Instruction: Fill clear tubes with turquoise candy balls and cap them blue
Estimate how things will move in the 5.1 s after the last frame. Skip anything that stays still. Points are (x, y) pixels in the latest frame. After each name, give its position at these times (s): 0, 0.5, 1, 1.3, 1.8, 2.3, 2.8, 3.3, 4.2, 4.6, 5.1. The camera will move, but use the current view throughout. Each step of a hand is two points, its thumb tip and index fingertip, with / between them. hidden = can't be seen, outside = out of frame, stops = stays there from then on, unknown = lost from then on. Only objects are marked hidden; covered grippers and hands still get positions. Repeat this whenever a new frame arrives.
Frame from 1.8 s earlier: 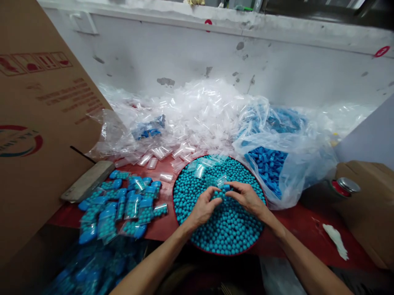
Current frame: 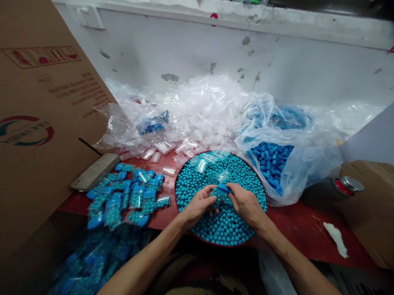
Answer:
clear tube of turquoise candy: (217, 197) (215, 200) (214, 201) (214, 198) (214, 202) (213, 205) (218, 203) (218, 213) (147, 184) hidden hidden
blue plastic cap: (223, 188) (218, 191) (218, 194) (217, 189) (216, 193) (215, 198) (220, 199) (217, 200) (151, 178) hidden hidden
left hand: (219, 197)/(220, 189) (218, 197)/(220, 192) (216, 197)/(217, 192) (218, 198)/(220, 192) (217, 197)/(218, 186) (218, 199)/(219, 192) (221, 209)/(220, 192) (221, 203)/(222, 197) (154, 180)/(152, 173) (164, 181)/(163, 173) (212, 197)/(217, 193)
right hand: (231, 193)/(223, 185) (227, 198)/(220, 193) (227, 198)/(220, 195) (227, 194)/(220, 191) (224, 200)/(217, 196) (223, 203)/(216, 203) (225, 205)/(221, 192) (213, 221)/(216, 194) (230, 172)/(226, 167) (215, 185)/(212, 180) (221, 199)/(216, 194)

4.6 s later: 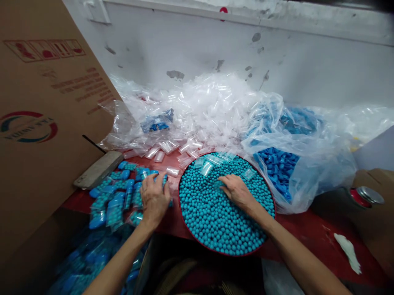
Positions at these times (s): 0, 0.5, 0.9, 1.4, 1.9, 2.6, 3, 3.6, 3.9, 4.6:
bunch of clear plastic tubes: hidden (218, 201) (200, 195) (201, 193) (211, 189) (223, 194) (226, 198) (224, 194) (224, 193) (218, 197)
left hand: (168, 182)/(168, 174) (217, 202)/(223, 197) (203, 195)/(204, 188) (203, 195)/(204, 189) (211, 199)/(212, 192) (224, 200)/(223, 187) (229, 205)/(231, 196) unknown
right hand: (221, 188)/(217, 183) (227, 203)/(222, 198) (220, 199)/(221, 199) (208, 169)/(208, 167) (216, 183)/(213, 177) (233, 196)/(227, 186) (230, 206)/(224, 191) (239, 175)/(241, 169) (231, 184)/(224, 182) (216, 165)/(214, 160)

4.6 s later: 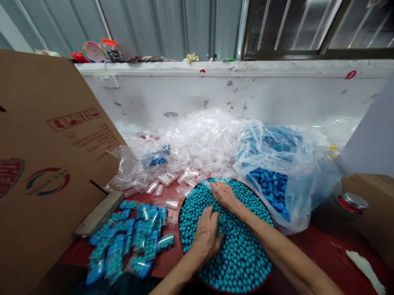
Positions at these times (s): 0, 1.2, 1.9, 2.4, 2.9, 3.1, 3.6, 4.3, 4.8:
bunch of clear plastic tubes: (219, 225) (226, 222) (227, 222) (226, 220) (225, 217) (229, 220) (229, 225) (212, 216) (218, 222)
left hand: (218, 236)/(219, 216) (224, 238)/(228, 220) (228, 237)/(225, 211) unknown
right hand: (213, 191)/(211, 187) (230, 213)/(226, 212) (225, 202)/(219, 203) (190, 201)/(193, 191) (226, 206)/(222, 205) (227, 205)/(220, 195) (223, 205)/(219, 189) (226, 259)/(224, 253) (220, 220)/(213, 216)

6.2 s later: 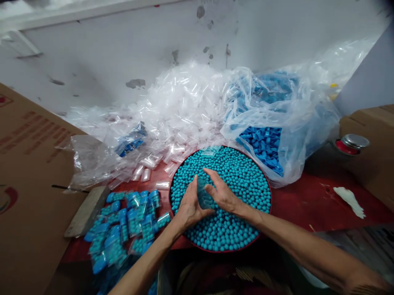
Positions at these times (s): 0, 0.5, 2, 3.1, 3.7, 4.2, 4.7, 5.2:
bunch of clear plastic tubes: (206, 193) (206, 195) (215, 204) (204, 194) (209, 192) (212, 189) (212, 193) (213, 189)
left hand: (212, 209)/(199, 176) (214, 214)/(199, 177) (220, 214)/(206, 182) (213, 208)/(193, 177) (220, 210)/(198, 176) (226, 204)/(200, 173) (226, 205)/(208, 175) (226, 204)/(200, 173)
right hand: (204, 188)/(201, 171) (215, 168)/(205, 165) (214, 196)/(210, 193) (236, 156)/(228, 157) (231, 158)/(224, 157) (226, 159)/(216, 160) (224, 163)/(219, 162) (222, 158)/(212, 162)

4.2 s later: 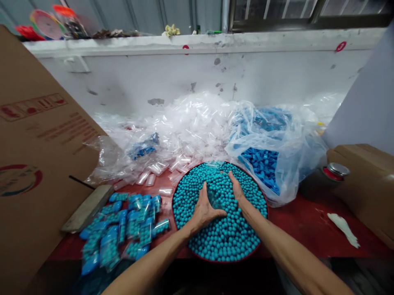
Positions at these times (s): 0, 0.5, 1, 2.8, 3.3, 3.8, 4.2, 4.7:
bunch of clear plastic tubes: (214, 198) (213, 202) (215, 199) (211, 202) (213, 198) (212, 207) (213, 208) hidden
handful of blue plastic caps: hidden hidden hidden (248, 168) (233, 176) (232, 177) stops
left hand: (226, 214)/(204, 183) (226, 215)/(211, 185) (226, 214)/(204, 182) (212, 209)/(209, 201) (213, 209)/(209, 202) (215, 210)/(213, 206) (214, 211)/(213, 207) (209, 208)/(208, 204)
right hand: (229, 171)/(219, 172) (227, 174)/(222, 175) (226, 171)/(216, 174) (244, 161)/(242, 158) (252, 155)/(250, 153) (242, 169)/(236, 165) (234, 191)/(227, 190) (223, 194)/(218, 188)

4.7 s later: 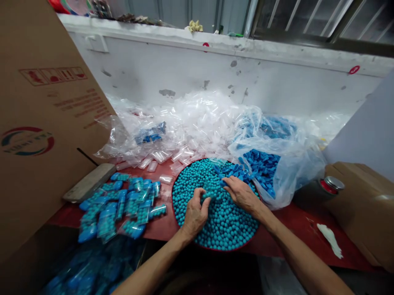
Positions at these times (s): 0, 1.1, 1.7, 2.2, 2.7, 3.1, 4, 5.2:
clear tube of turquoise candy: (209, 196) (209, 204) (212, 207) (216, 208) (219, 212) (174, 204) (139, 202) (139, 202)
blue plastic cap: (223, 183) (211, 195) (217, 201) (216, 196) (218, 200) (176, 194) (146, 196) (146, 196)
left hand: (209, 197)/(208, 193) (213, 199)/(212, 189) (215, 206)/(217, 194) (216, 205)/(218, 188) (219, 203)/(220, 194) (175, 197)/(173, 188) (213, 198)/(212, 195) (215, 193)/(214, 184)
right hand: (223, 187)/(219, 181) (219, 198)/(211, 195) (226, 202)/(222, 191) (216, 221)/(218, 189) (216, 219)/(218, 194) (215, 213)/(215, 191) (217, 169)/(218, 163) (221, 193)/(214, 186)

